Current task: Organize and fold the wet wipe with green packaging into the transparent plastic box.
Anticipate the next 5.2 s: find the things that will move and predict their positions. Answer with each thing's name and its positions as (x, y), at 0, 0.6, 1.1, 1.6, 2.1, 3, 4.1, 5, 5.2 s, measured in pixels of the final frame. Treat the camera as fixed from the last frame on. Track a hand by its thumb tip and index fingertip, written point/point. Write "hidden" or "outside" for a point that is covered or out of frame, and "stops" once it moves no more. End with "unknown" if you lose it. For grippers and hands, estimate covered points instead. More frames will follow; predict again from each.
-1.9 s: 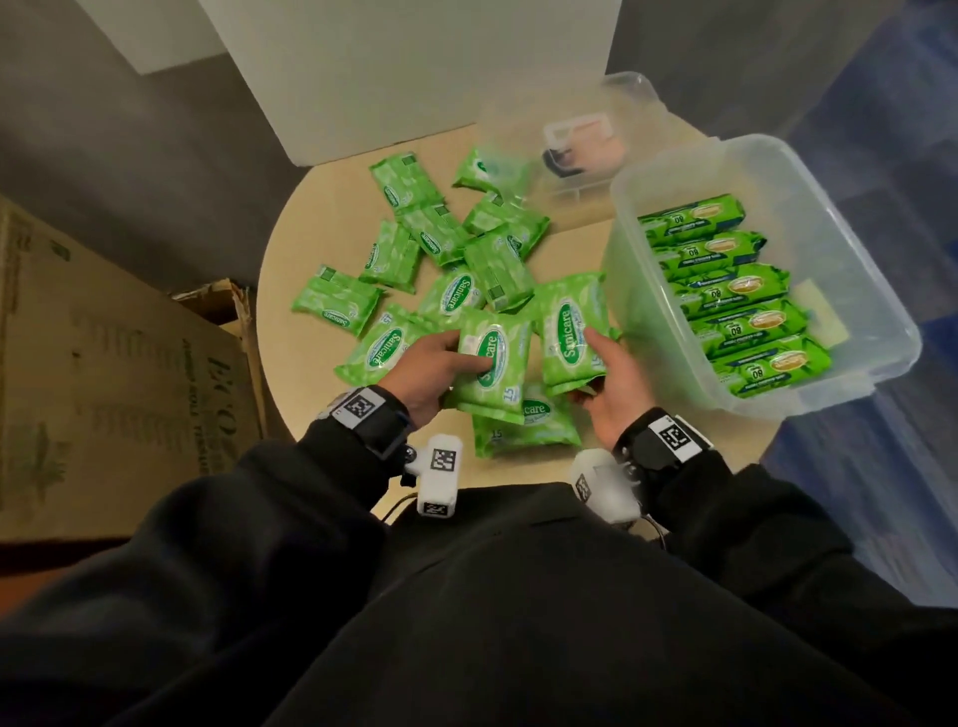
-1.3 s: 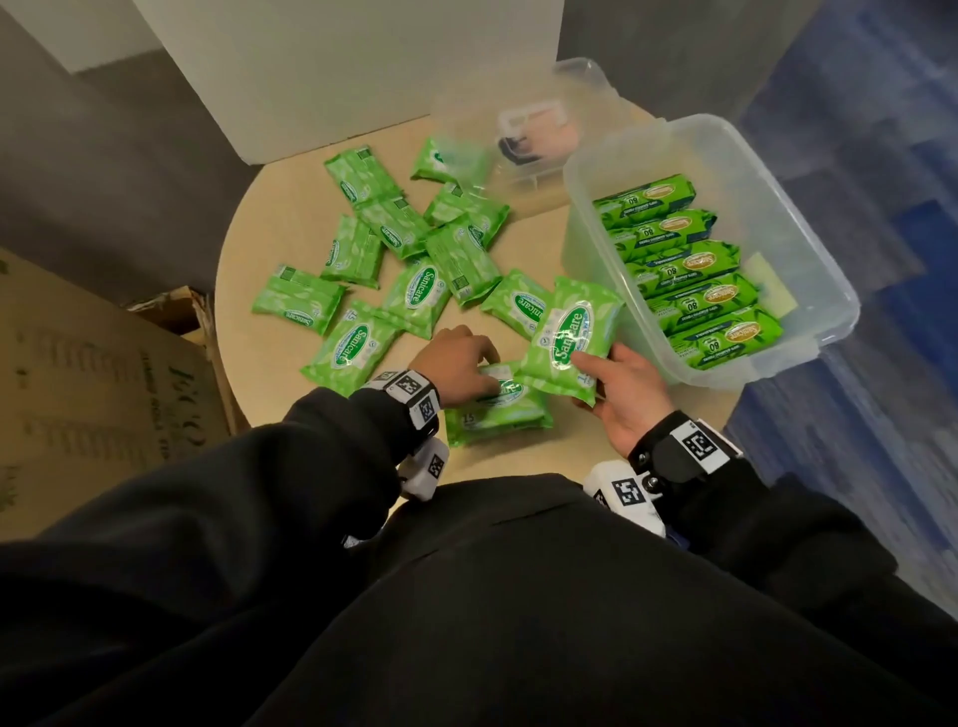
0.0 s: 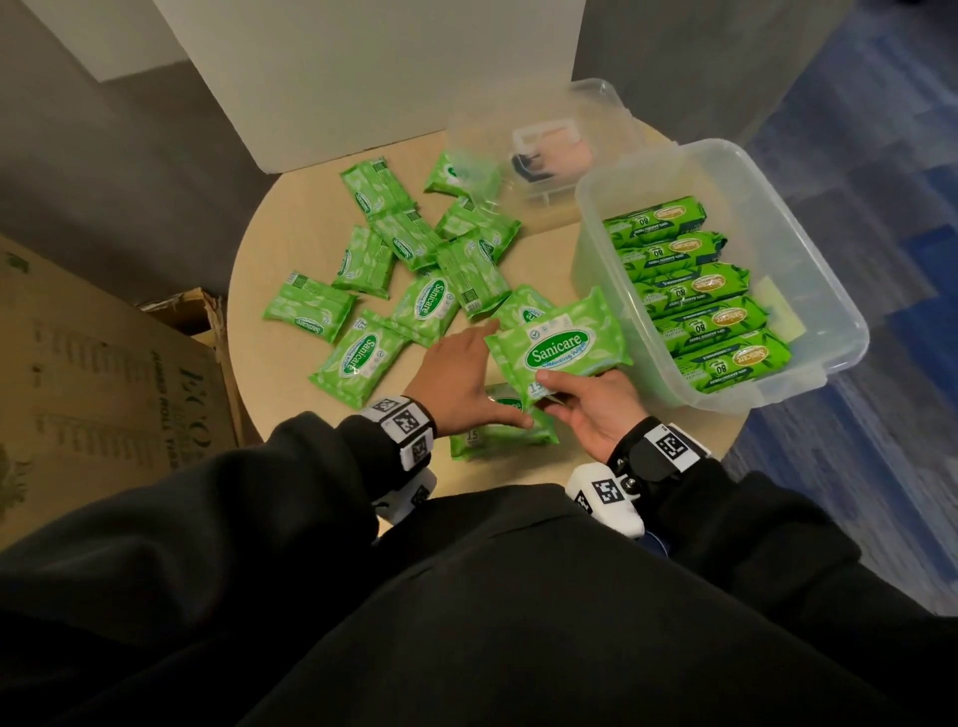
stack of green wet wipe packs: (503, 436) (503, 436) (503, 436) (514, 407) (513, 414) (514, 420) (486, 404) (475, 405) (474, 407)
green wet wipe pack: (558, 349) (509, 326) (515, 371) (514, 397) (513, 408) (515, 415) hidden hidden hidden
left hand: (533, 423)/(497, 322) (494, 378)/(480, 299) (506, 415)/(493, 336) (501, 441)/(491, 370) (517, 475)/(496, 360) (522, 456)/(499, 376) (488, 449)/(457, 392) (467, 446)/(446, 369) (472, 441)/(447, 372)
right hand: (536, 380)/(544, 353) (535, 330)/(556, 307) (534, 415)/(534, 336) (533, 438)/(533, 364) (509, 458)/(514, 360) (512, 448)/(517, 372) (493, 434)/(519, 367) (482, 454)/(500, 379) (481, 455)/(496, 382)

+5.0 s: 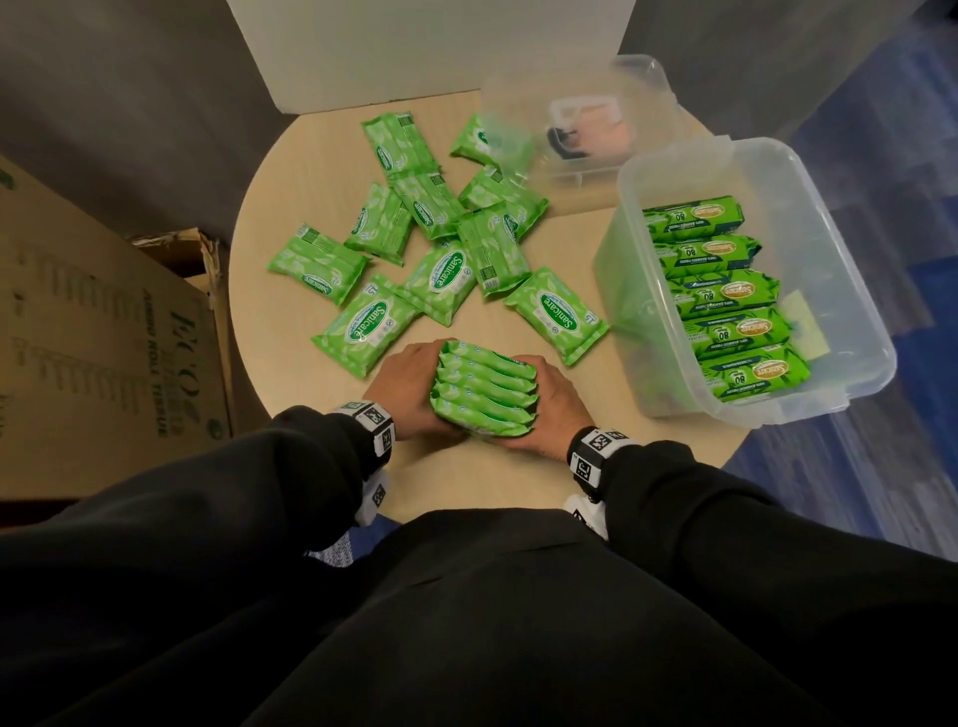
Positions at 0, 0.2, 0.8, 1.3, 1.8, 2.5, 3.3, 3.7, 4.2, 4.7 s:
stack of green wet wipe packs: (485, 388) (484, 390) (657, 187) (744, 200) (736, 198) (734, 194) (727, 198) (737, 206) (757, 206) (757, 206)
green wet wipe pack: (557, 313) (557, 313) (557, 313) (557, 313) (557, 313) (557, 313) (557, 313) (557, 313) (557, 313) (538, 299)
left hand: (471, 429)/(457, 347) (478, 425)/(458, 351) (598, 262)/(621, 135) (696, 220)/(734, 154) (705, 202)/(676, 194) (763, 252)/(755, 253) (785, 223)/(707, 186) (811, 187)/(736, 180) (465, 246)/(469, 241) (396, 344)/(365, 312)
right hand: (486, 439)/(512, 364) (486, 440)/(508, 367) (648, 269)/(729, 167) (711, 257)/(790, 219) (726, 240)/(786, 217) (760, 195)/(785, 144) (751, 177)/(785, 127) (764, 166)/(788, 127) (703, 141)/(695, 129) (540, 305)/(563, 285)

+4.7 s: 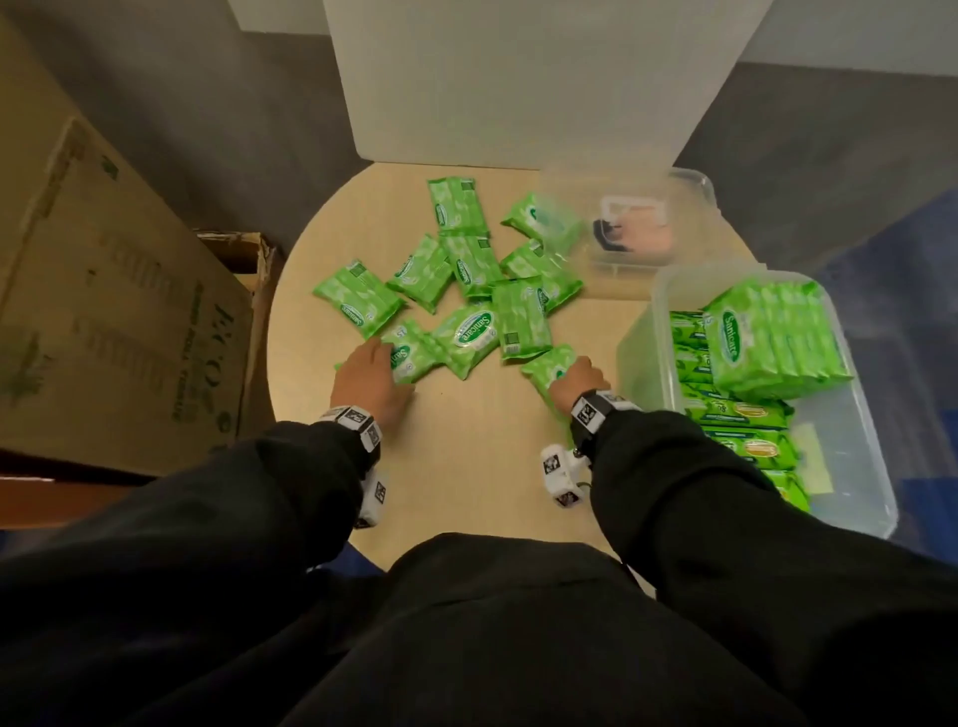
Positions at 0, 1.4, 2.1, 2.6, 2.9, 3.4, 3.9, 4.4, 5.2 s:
green wet wipe pack: (401, 354) (455, 354) (465, 379) (481, 403) (479, 416) (479, 416) (479, 416) hidden hidden
green wet wipe pack: (552, 375) (511, 381) (495, 399) hidden hidden hidden hidden hidden hidden
green wet wipe pack: (359, 297) (359, 297) (359, 297) (378, 310) (393, 340) (485, 360) (490, 367) (502, 414) (504, 425)
left hand: (411, 387)/(389, 351) (468, 376)/(443, 391) (482, 403)/(488, 376) (350, 336)/(376, 295) (378, 361)/(383, 325) (493, 363)/(476, 357) (477, 368)/(471, 366) (493, 417)/(469, 403) (533, 424)/(538, 354)
right hand: (554, 380)/(580, 366) (493, 366)/(503, 351) (483, 384)/(487, 372) (495, 399)/(532, 392) (530, 383)/(553, 373) (476, 388)/(472, 373) (499, 374)/(504, 369) (508, 419)/(532, 422) (526, 410)/(533, 414)

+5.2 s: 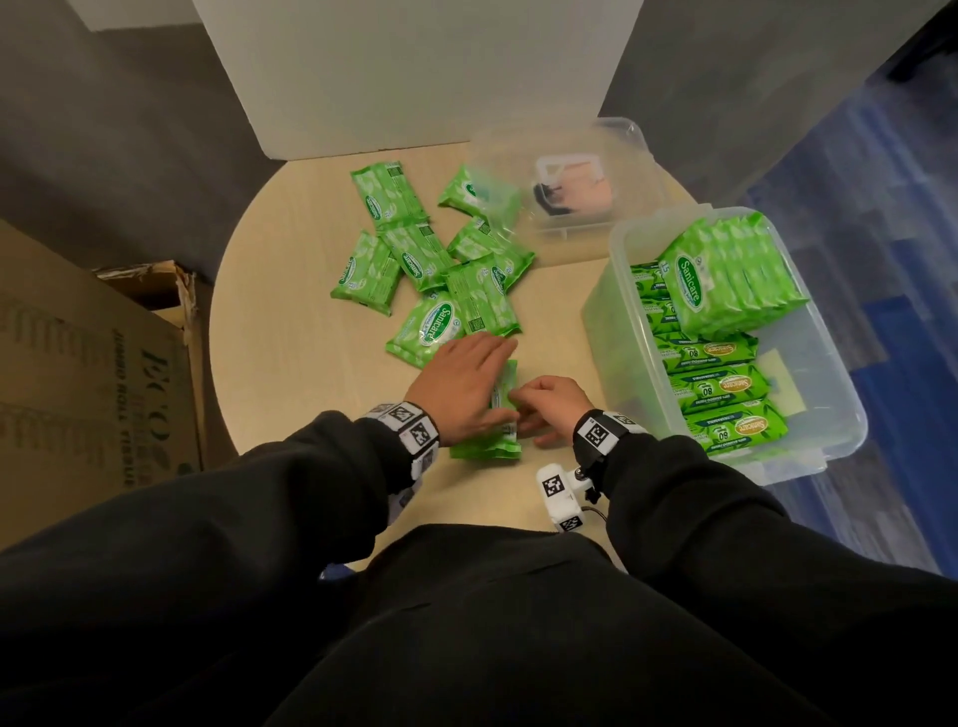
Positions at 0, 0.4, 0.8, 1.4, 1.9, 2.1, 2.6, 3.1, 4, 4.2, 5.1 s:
green wet wipe pack: (428, 328) (428, 328) (428, 328) (443, 325) (418, 337) (404, 313) (470, 353) (486, 395) (488, 399) (485, 405) (485, 411)
green wet wipe pack: (482, 298) (482, 298) (482, 298) (482, 298) (511, 310) (517, 310) (564, 342) (553, 343) stops
left hand: (519, 410)/(509, 338) (540, 412)/(520, 352) (538, 411)/(520, 355) (448, 306)/(432, 293) (423, 342)/(410, 337) (411, 310)/(395, 300) (489, 333)/(481, 321) (505, 364)/(484, 337) (470, 385)/(453, 351) (488, 409)/(480, 327) (390, 307)/(362, 255)
right hand: (507, 396)/(515, 398) (535, 382)/(527, 387) (524, 389)/(516, 392) (511, 310)/(529, 305) (522, 320)/(535, 317) (528, 321)/(522, 315) (561, 340)/(575, 327) (514, 382)/(517, 375) (503, 377)/(523, 348) (475, 384)/(489, 322) (432, 402)/(453, 342)

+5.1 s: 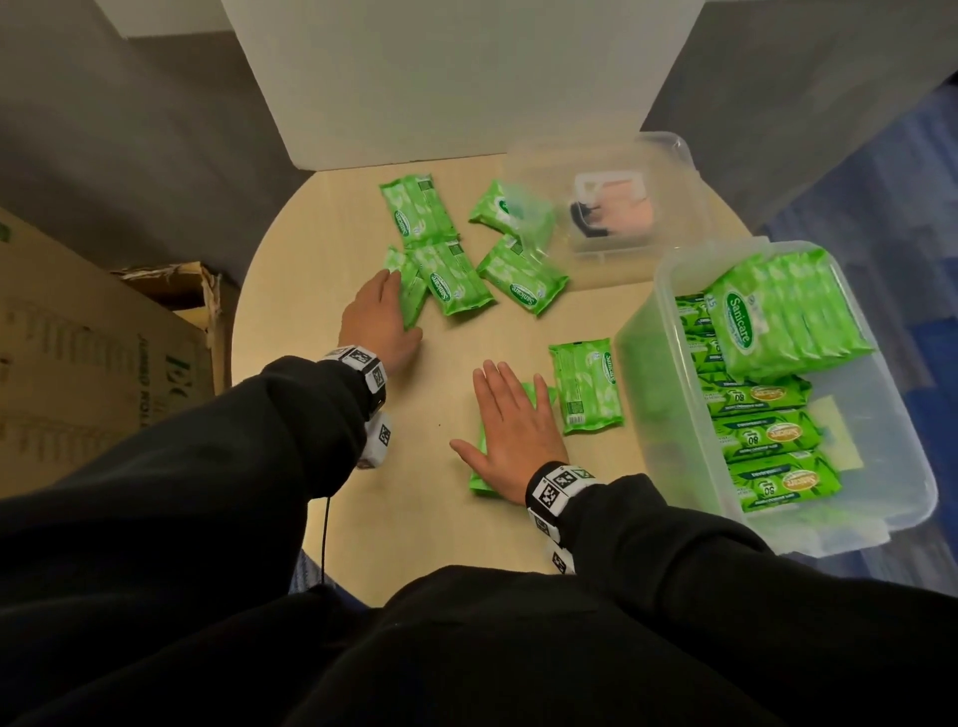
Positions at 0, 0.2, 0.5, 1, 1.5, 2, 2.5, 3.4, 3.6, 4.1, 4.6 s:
green wet wipe pack: (451, 277) (451, 277) (454, 277) (452, 279) (482, 378) (519, 439) (522, 440) hidden hidden hidden hidden
left hand: (416, 330)/(390, 274) (429, 327)/(406, 268) (431, 310)/(461, 260) (438, 265)/(430, 288) (454, 338)/(470, 349) (521, 429)/(502, 403) (516, 428)/(492, 394) (446, 419)/(450, 427) (451, 412)/(456, 424) (522, 408)/(506, 403) (540, 422)/(533, 438)
right hand: (457, 437)/(481, 372) (456, 436)/(481, 373) (456, 432)/(484, 365) (596, 321)/(571, 358) (528, 346)/(510, 353) (535, 432)/(549, 430) (548, 430)/(561, 430) (457, 422)/(486, 363) (459, 420)/(487, 364) (493, 387)/(502, 341) (510, 405)/(509, 432)

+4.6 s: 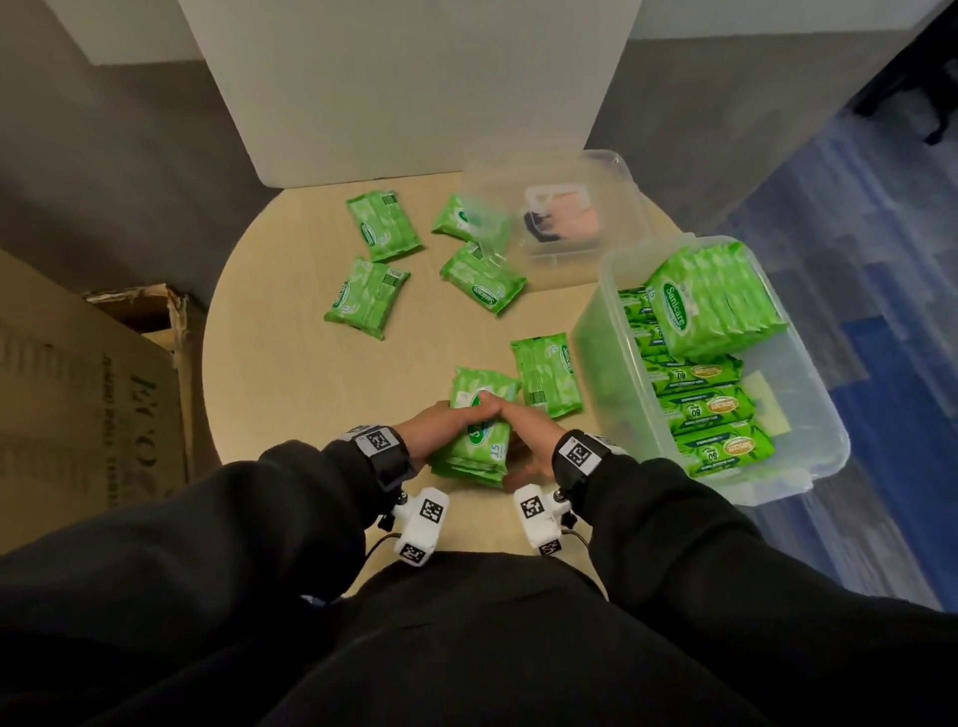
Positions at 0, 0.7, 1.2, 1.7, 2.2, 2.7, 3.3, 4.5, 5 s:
stack of green wet wipe packs: (477, 427) (464, 422) (445, 406) (458, 383) (699, 297) (700, 310) (682, 320) (674, 305) (661, 303)
left hand: (502, 404)/(498, 423) (486, 432)/(487, 401) (448, 453)/(449, 367) (470, 420)/(454, 330) (665, 294)/(763, 249) (656, 307)/(745, 292) (647, 312)/(721, 314) (724, 335)/(696, 265) (710, 330)/(678, 256)
right hand: (475, 391)/(476, 421) (463, 405)/(488, 396) (482, 427)/(493, 402) (549, 359)/(550, 340) (707, 331)/(742, 294) (708, 341)/(728, 269) (717, 339)/(727, 273) (724, 346)/(748, 268) (718, 318)/(741, 251)

